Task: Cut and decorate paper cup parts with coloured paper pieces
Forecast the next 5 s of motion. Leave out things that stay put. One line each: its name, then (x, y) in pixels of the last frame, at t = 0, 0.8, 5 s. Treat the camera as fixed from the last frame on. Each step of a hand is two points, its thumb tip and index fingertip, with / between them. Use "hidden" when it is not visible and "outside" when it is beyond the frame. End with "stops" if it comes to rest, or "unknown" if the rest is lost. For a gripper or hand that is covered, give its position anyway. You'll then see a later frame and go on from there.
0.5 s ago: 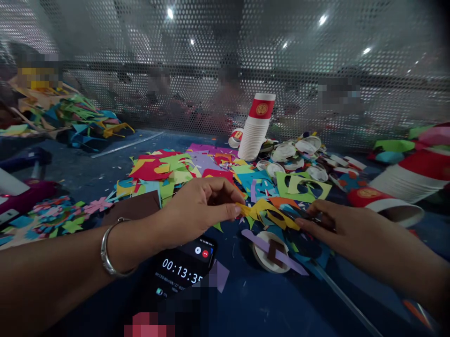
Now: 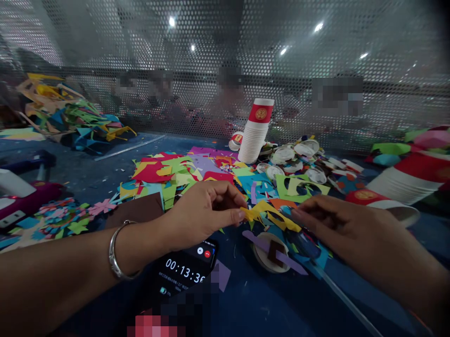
black smartphone: (174, 292) (174, 292) (195, 135)
small yellow paper piece: (249, 213) (265, 233) hidden
left hand: (250, 217)/(245, 210) (265, 241)/(260, 232) (184, 132)/(182, 134)

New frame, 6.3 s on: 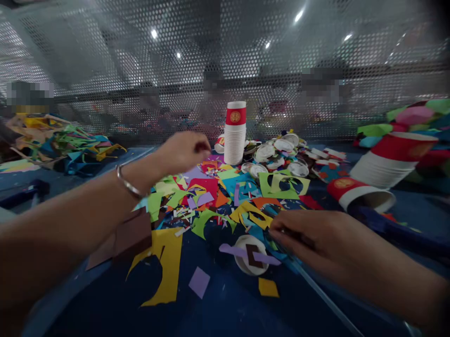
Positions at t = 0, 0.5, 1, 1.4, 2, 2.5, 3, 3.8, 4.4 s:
paper cup base with purple strip: (251, 255) (251, 255) (250, 250) (251, 249) (242, 256) stops
large yellow paper with cutout: (160, 265) (160, 265) (160, 265) (160, 265) (160, 265) (160, 265) (160, 265) (160, 263) (141, 291)
left hand: (206, 153)/(205, 153) (232, 266)/(239, 245) (223, 248)/(235, 239) (245, 285)/(256, 231) (248, 253)/(234, 206) (193, 180)/(198, 172) (194, 183)/(199, 172) (178, 233)/(187, 221) (214, 186)/(212, 181)
right hand: (274, 231)/(282, 243) (274, 240)/(285, 250) (270, 251)/(281, 261) (270, 242)/(280, 251) (275, 213)/(286, 221) (287, 196)/(293, 202) stops

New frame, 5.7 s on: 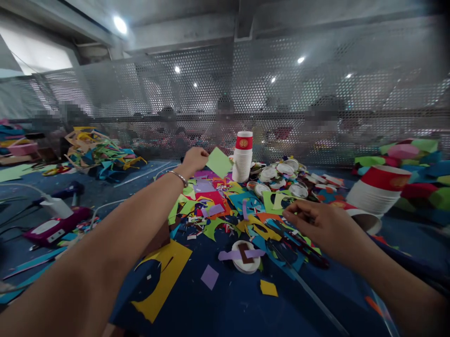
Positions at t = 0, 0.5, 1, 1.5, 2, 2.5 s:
light green paper square: (219, 163) (174, 216) stops
blue paper scrap with round hole: (246, 203) (246, 203) (246, 202) (228, 176) (225, 184) hidden
red paper scrap with round hole: (212, 203) (212, 203) (212, 203) (212, 203) (216, 202) (213, 193)
left hand: (213, 161)/(209, 158) (186, 184)/(186, 184) (242, 195)/(241, 192) (224, 173)/(221, 170) (213, 196)/(212, 194) (210, 180)/(208, 174)

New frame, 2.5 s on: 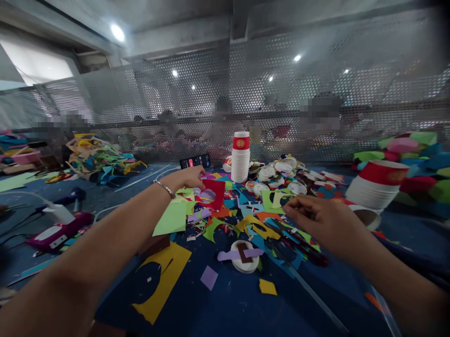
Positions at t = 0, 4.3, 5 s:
paper cup base with purple strip: (245, 256) (243, 257) (242, 231)
left hand: (208, 181)/(207, 175) (240, 242)/(234, 232) (245, 250)/(237, 231)

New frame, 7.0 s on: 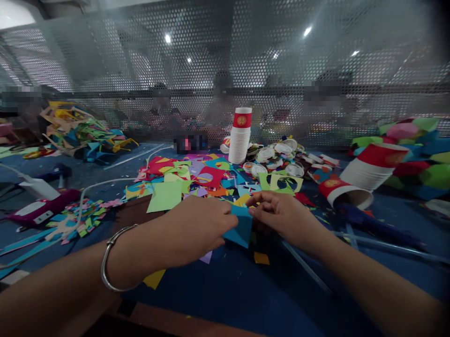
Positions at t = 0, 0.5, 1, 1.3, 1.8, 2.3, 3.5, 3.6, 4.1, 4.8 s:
paper cup base with purple strip: hidden hidden (228, 200) (239, 215) (244, 235) (233, 261) (224, 280) (225, 280) (223, 281) (226, 291)
blue paper square: (238, 225) (241, 220) (234, 184) (239, 200) (238, 246) (230, 268) (224, 292) stops
right hand: (247, 210)/(248, 209) (253, 205)/(253, 205) (256, 198)/(255, 193) (253, 199)/(249, 194) (245, 218)/(247, 221) (233, 246)/(236, 239) (226, 301)/(222, 269) (226, 300)/(222, 270) (225, 304)/(221, 271) (229, 315)/(221, 280)

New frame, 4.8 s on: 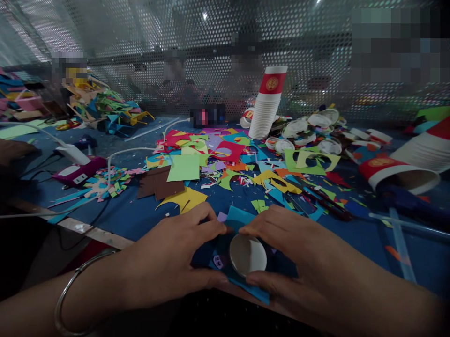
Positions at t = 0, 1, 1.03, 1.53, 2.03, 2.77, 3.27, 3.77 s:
paper cup base with purple strip: (247, 255) (250, 264) (251, 264) (254, 269) stops
blue paper square: (242, 256) (242, 249) (242, 248) (247, 248) stops
left hand: (227, 282)/(235, 236) (206, 281)/(220, 275) (206, 281)/(220, 275) (262, 268)/(259, 199) (252, 259)/(243, 205) (253, 268)/(245, 198) (255, 260)/(246, 193) (230, 226)/(230, 194)
right hand: (249, 274)/(241, 245) (257, 283)/(243, 253) (257, 283)/(244, 255) (284, 252)/(271, 237) (344, 236)/(334, 237) (265, 219)/(265, 219) (375, 221)/(368, 219) outside/(437, 200)

